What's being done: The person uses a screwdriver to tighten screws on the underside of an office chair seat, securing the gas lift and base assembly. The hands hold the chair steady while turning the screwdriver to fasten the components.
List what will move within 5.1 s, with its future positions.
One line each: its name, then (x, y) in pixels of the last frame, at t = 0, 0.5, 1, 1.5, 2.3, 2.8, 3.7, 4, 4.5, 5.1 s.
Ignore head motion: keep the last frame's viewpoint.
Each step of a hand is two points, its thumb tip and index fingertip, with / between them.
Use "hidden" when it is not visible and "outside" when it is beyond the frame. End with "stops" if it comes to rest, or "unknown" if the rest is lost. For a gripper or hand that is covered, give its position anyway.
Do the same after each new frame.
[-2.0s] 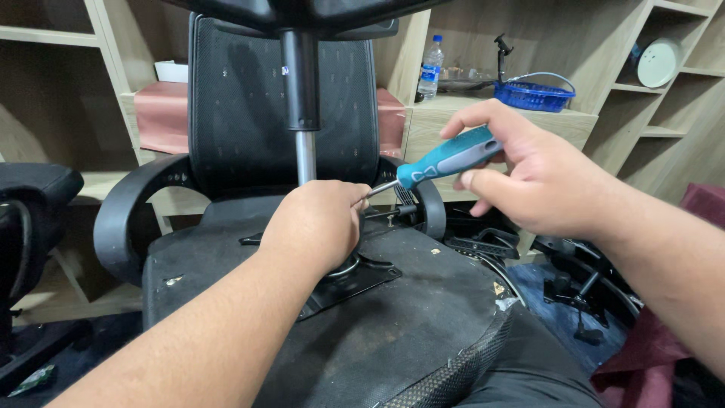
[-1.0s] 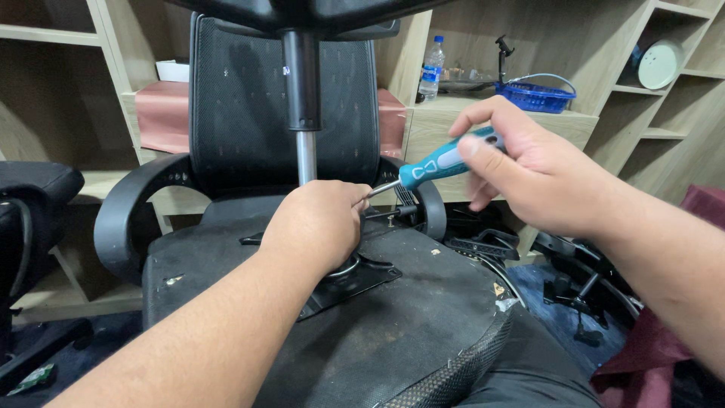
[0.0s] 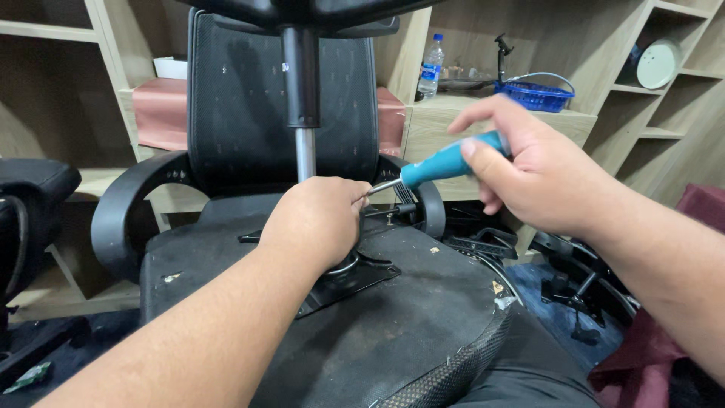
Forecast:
right hand: (471, 152)/(457, 135) (471, 174)/(456, 128) (470, 168)/(462, 121) (480, 168)/(462, 132) (465, 150)/(454, 149) (473, 152)/(455, 150) (468, 165)/(461, 122) (458, 169)/(457, 137) (470, 172)/(459, 131) (473, 140)/(458, 140)

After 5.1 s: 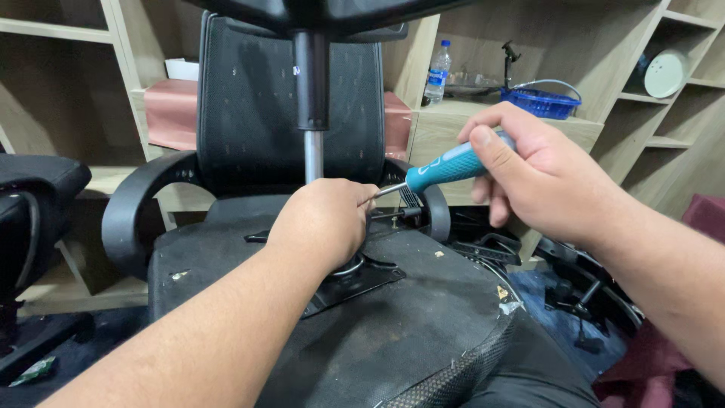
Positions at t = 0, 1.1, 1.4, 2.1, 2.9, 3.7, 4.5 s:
left hand: (366, 200)/(372, 206) (363, 204)/(373, 204) (370, 200)/(376, 200) (367, 200)/(369, 210) (379, 212)/(380, 208) (231, 268)/(166, 270) (239, 277)/(203, 311)
right hand: (479, 144)/(465, 144) (476, 156)/(463, 144) (472, 152)/(467, 155) (482, 165)/(465, 132) (475, 140)/(469, 139) (476, 135)/(465, 136) (480, 114)/(473, 121)

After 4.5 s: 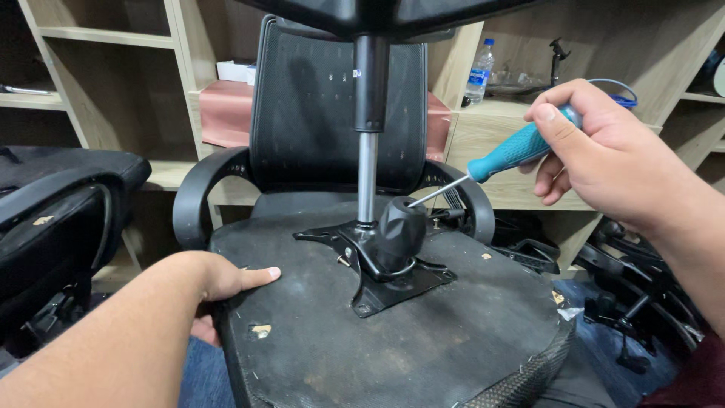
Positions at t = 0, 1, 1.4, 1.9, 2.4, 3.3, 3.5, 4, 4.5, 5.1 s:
left hand: (281, 270)/(244, 301) (431, 230)/(425, 161) (419, 220)/(430, 164) (403, 220)/(422, 187) (411, 218)/(423, 189) (407, 217)/(424, 185) (400, 230)/(424, 184) (404, 222)/(422, 186) (408, 217)/(425, 185) (402, 223)/(424, 191)
right hand: (542, 114)/(530, 121) (529, 129)/(534, 113) (536, 145)/(528, 107) (538, 153)/(533, 109) (537, 143)/(533, 107) (538, 128)/(526, 133) (544, 152)/(527, 116) (543, 146)/(523, 124) (551, 119)/(523, 134) (541, 138)/(526, 139)

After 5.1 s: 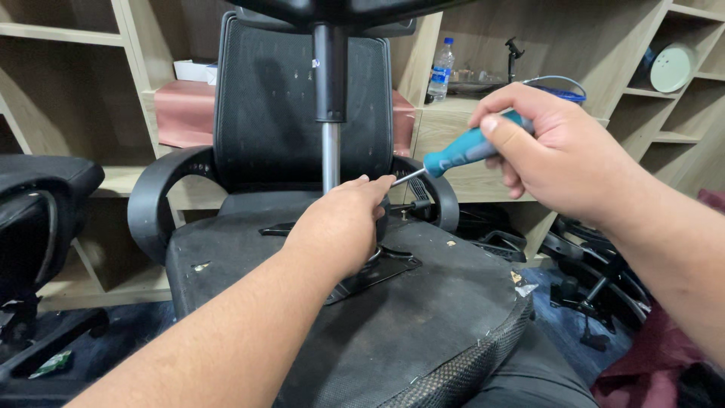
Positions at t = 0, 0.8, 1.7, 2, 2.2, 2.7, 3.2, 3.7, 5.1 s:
right hand: (489, 128)/(478, 130) (494, 117)/(470, 115) (495, 152)/(476, 110) (502, 110)/(475, 130) (491, 154)/(472, 111) (492, 120)/(470, 124) (501, 112)/(474, 123) (485, 124)/(479, 104) (496, 160)/(477, 110)

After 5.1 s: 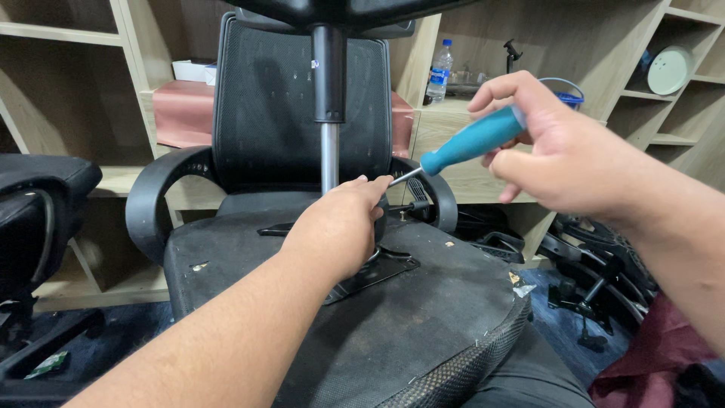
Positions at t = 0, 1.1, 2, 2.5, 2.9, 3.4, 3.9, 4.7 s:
right hand: (495, 161)/(476, 111) (489, 129)/(477, 119) (488, 134)/(477, 124) (477, 157)/(465, 103) (500, 152)/(471, 106) (498, 154)/(461, 112) (499, 153)/(470, 94) (487, 138)/(481, 128)

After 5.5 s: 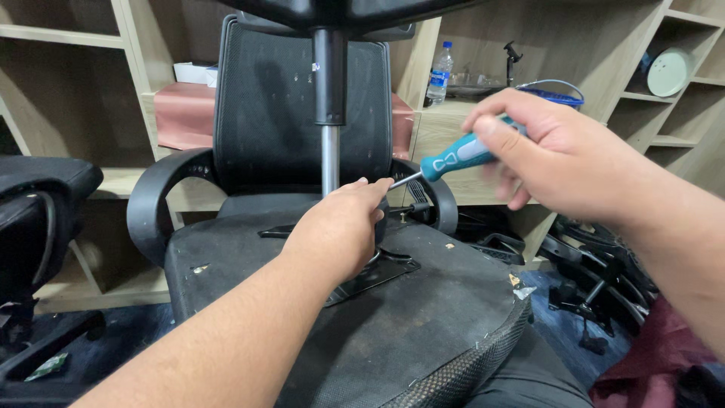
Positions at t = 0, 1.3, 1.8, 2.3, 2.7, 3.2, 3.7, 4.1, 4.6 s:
right hand: (487, 133)/(471, 137) (506, 165)/(472, 129) (494, 164)/(479, 116) (490, 165)/(470, 119) (487, 132)/(471, 135) (490, 138)/(468, 144) (483, 156)/(460, 138) (483, 145)/(471, 139) (491, 157)/(472, 128)

